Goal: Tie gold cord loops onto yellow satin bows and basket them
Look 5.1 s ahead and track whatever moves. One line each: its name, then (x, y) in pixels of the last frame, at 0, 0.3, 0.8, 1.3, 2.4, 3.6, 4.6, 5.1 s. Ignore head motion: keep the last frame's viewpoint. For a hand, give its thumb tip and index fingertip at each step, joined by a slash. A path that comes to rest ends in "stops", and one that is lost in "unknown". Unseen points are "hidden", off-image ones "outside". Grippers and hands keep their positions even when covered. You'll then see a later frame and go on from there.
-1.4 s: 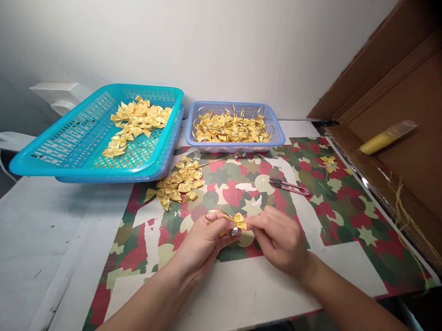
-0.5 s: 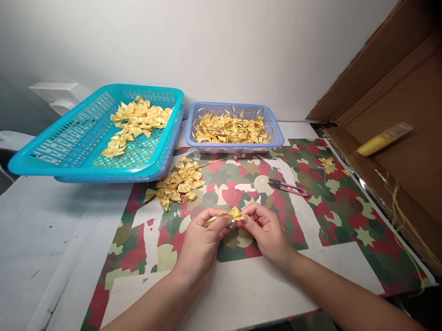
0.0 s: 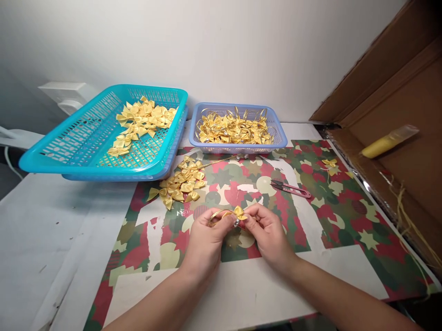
left hand: (238, 214)/(229, 221) (239, 214)/(228, 221) (239, 213)/(229, 219) (237, 213)/(227, 219) (241, 214)/(231, 219) (246, 219)/(233, 222) (240, 213)/(228, 220) (233, 219)/(235, 220)
right hand: (243, 213)/(242, 224) (243, 214)/(243, 224) (242, 214)/(240, 223) (246, 212)/(241, 218) (249, 217)/(241, 223) (246, 214)/(244, 222) (245, 220)/(246, 233) (260, 206)/(253, 206)

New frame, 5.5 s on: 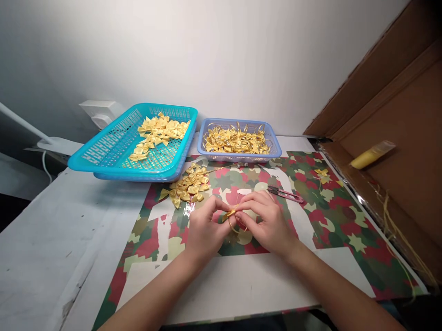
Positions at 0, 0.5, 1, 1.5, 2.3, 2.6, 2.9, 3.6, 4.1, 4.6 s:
yellow satin bow with gold cord loop and bell: (232, 214) (236, 211) (235, 205) (237, 205) (226, 196) (229, 198) (231, 201) (230, 203) (237, 206) (243, 216)
sewing needle with yellow thread: hidden hidden (268, 199) (260, 200) (248, 222) (281, 211) hidden hidden (308, 153) (258, 174)
left hand: (234, 214)/(230, 214) (237, 213)/(231, 212) (237, 205)/(225, 206) (239, 204)/(223, 204) (227, 195)/(214, 201) (231, 199)/(221, 200) (237, 199)/(221, 199) (238, 201)/(220, 202) (240, 206)/(234, 202) (246, 216)/(239, 209)
right hand: (241, 211)/(234, 214) (245, 205)/(240, 211) (275, 194)/(272, 203) (264, 196)/(263, 204) (253, 228)/(241, 230) (286, 207)/(282, 217) (408, 118)/(410, 136) (416, 66)/(435, 78) (307, 154)/(310, 152) (258, 179)/(257, 181)

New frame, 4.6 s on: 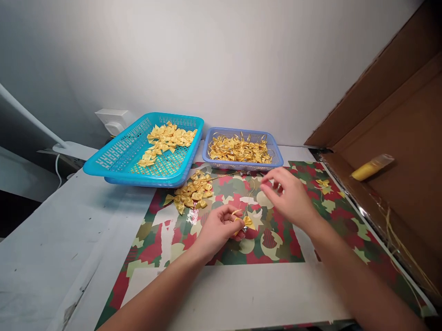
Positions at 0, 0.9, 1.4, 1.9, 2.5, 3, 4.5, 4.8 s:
sewing needle with yellow thread: (261, 182) (254, 226) (386, 233) (391, 237) (255, 225) (254, 228) stops
left hand: (248, 223)/(242, 216) (247, 225)/(233, 219) (244, 222)/(231, 218) (244, 221)/(239, 221) (249, 222)/(244, 219) (248, 222)/(242, 223) (249, 230)/(246, 223) (249, 227)/(246, 223)
right hand: (261, 187)/(260, 189) (256, 224)/(255, 237) outside/(422, 246) (380, 222)/(365, 253) (260, 226)/(256, 236) (263, 228)/(261, 239) (260, 233)/(264, 247) (259, 234)/(263, 247)

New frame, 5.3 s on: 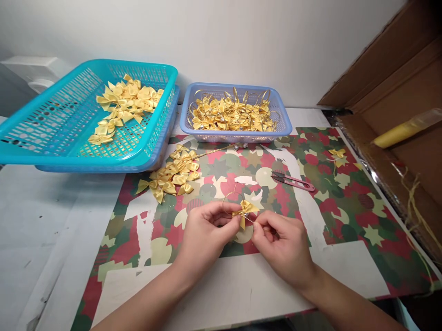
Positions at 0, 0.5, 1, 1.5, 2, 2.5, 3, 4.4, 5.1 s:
left hand: (243, 216)/(243, 211) (244, 218)/(245, 212) (245, 213)/(243, 209) (240, 206)/(235, 204) (235, 211)/(235, 214) (228, 207)/(234, 227) (235, 216)/(236, 222) (235, 214)/(237, 221) (237, 206)/(239, 208)
right hand: (258, 223)/(264, 241) (260, 223)/(265, 243) (258, 221)/(261, 239) (249, 218)/(243, 225) (249, 220)/(243, 224) (248, 220)/(243, 225) (249, 220)/(245, 227) (248, 219)/(247, 226) (250, 217)/(246, 224)

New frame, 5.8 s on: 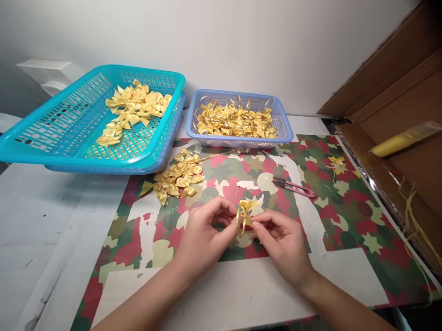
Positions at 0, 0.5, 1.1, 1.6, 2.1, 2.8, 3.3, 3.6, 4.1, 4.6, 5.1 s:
left hand: (241, 218)/(238, 221) (246, 224)/(243, 221) (238, 214)/(239, 217) (235, 214)/(234, 221) (235, 216)/(237, 221) (241, 215)/(242, 221) (238, 215)/(239, 225) (239, 218)/(242, 228) (239, 218)/(240, 228) (244, 224)/(246, 225) (243, 224)/(247, 224)

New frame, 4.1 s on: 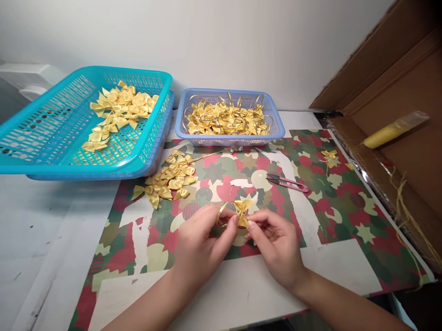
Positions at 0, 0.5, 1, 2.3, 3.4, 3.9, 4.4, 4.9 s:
left hand: (233, 218)/(234, 228) (237, 224)/(238, 224) (235, 224)/(240, 224) (229, 215)/(227, 227) (243, 217)/(239, 227) (242, 221)/(237, 227) (231, 222)/(237, 227) (233, 222)/(237, 227)
right hand: (248, 222)/(244, 228) (246, 223)/(241, 229) (243, 223)/(239, 226) (243, 227)/(243, 235) (242, 223)/(244, 232) (244, 225)/(241, 234) (262, 210)/(256, 209) (247, 221)/(240, 226)

